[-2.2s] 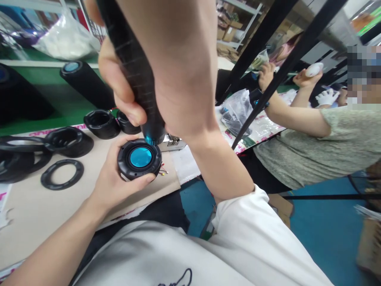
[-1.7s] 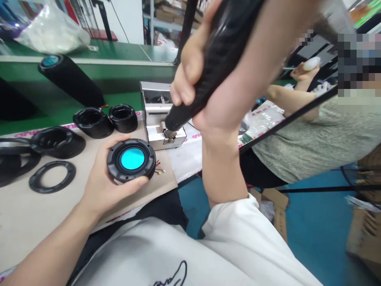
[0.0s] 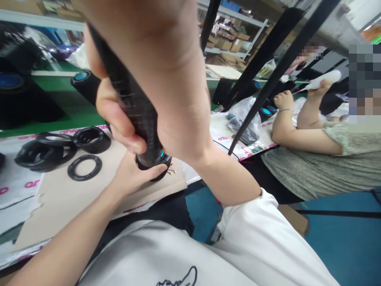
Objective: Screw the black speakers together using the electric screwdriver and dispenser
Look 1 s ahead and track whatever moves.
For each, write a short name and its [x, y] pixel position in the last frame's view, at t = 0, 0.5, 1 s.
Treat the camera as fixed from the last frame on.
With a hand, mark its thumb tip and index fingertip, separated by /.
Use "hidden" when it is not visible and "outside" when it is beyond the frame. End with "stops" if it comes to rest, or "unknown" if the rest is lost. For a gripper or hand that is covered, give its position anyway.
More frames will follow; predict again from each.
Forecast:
black electric screwdriver: hidden [221, 76] [200, 104]
left hand: [166, 162]/[157, 148] [165, 165]/[152, 137] [166, 166]/[153, 137]

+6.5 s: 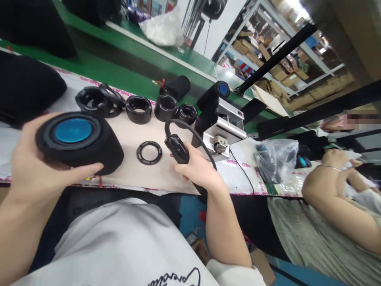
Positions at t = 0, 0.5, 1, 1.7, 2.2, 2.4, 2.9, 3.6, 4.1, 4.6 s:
black electric screwdriver: [183, 157] [162, 152] [190, 149] [219, 163] [229, 170] [218, 163] [221, 169] [205, 160] [204, 160] [334, 183]
black speaker with blue end: [81, 143] [84, 144] [122, 149] [159, 165] [170, 163] [175, 162] [175, 162] [176, 162] [176, 161] [174, 166]
black plastic ring: [149, 153] [149, 153] [174, 148] [191, 147] [192, 159] [183, 160] [180, 159] [178, 160] [178, 159] [176, 164]
left hand: [106, 170]/[70, 123] [110, 168]/[65, 120] [138, 171]/[113, 123] [156, 189]/[163, 139] unknown
right hand: [172, 164]/[172, 151] [161, 163]/[157, 149] [177, 159]/[181, 148] [190, 162]/[206, 151] [190, 180]/[202, 151] [187, 187]/[201, 144] [182, 187]/[201, 144] [178, 180]/[187, 146] [177, 181]/[189, 147] outside/[362, 172]

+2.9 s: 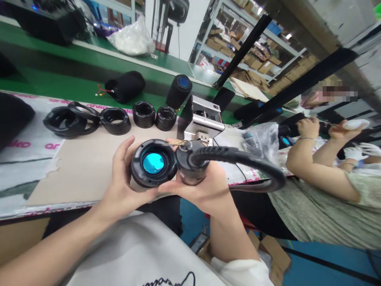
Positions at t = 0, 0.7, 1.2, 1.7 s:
black electric screwdriver: [192, 164] [180, 159] [179, 159] [295, 159]
left hand: [163, 187]/[133, 137] [165, 199]/[141, 135] [166, 198]/[149, 139] [165, 188]/[150, 147]
right hand: [155, 190]/[170, 145] [156, 184]/[162, 148] [154, 185]/[162, 149] [356, 139]/[313, 143]

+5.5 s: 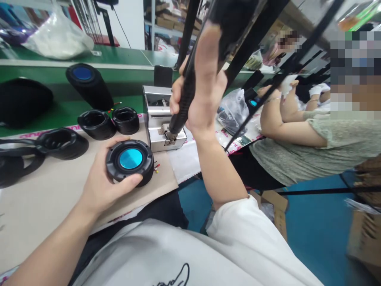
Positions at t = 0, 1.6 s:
black electric screwdriver: [196, 71] [223, 40]
right hand: [199, 18]/[179, 60] outside/[195, 24]

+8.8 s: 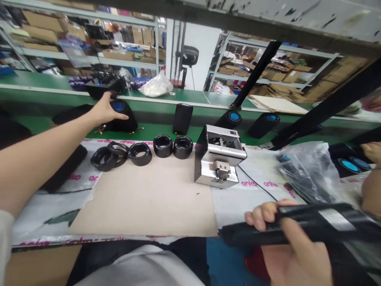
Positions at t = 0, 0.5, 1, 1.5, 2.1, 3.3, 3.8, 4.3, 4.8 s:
black electric screwdriver: [298, 225] [158, 152] [138, 150] [156, 161] [188, 162] [195, 197] [180, 199] [178, 191] [272, 183]
black speaker with blue end: [121, 116] [111, 148] [94, 202] [112, 194] [133, 198] [150, 207] [151, 204] [150, 202] [149, 198]
black plastic ring: [140, 151] [140, 151] [137, 154] [137, 168] [161, 166] [161, 193] [153, 200] [153, 198] [150, 195]
right hand: [286, 208]/[280, 209] [140, 157]/[151, 146] [141, 160]/[138, 147] [143, 185]/[142, 163] [166, 196]/[171, 160] [154, 231]/[172, 174] [151, 232]/[160, 179] [154, 224]/[165, 183] [237, 171]/[242, 155]

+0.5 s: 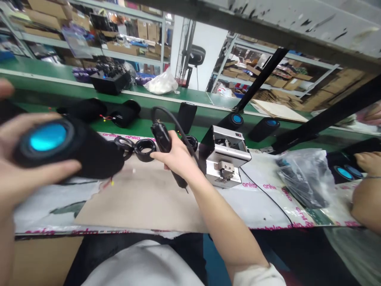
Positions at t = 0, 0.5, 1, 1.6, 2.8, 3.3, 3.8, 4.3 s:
black electric screwdriver: [168, 149] [145, 146] [169, 157] [206, 160] [209, 193] [192, 195] [190, 188] [287, 184]
black speaker with blue end: [119, 142] [103, 194] [121, 187] [143, 192] [161, 201] [161, 198] [161, 196] [159, 193]
black plastic ring: [145, 147] [143, 150] [148, 163] [175, 162] [173, 188] [162, 195] [163, 193] [159, 190]
right hand: [150, 152]/[161, 142] [148, 156]/[145, 143] [156, 180]/[156, 158] [182, 191]/[187, 157] [170, 223]/[186, 171] [164, 225]/[172, 175] [166, 217]/[175, 179] [255, 171]/[255, 156]

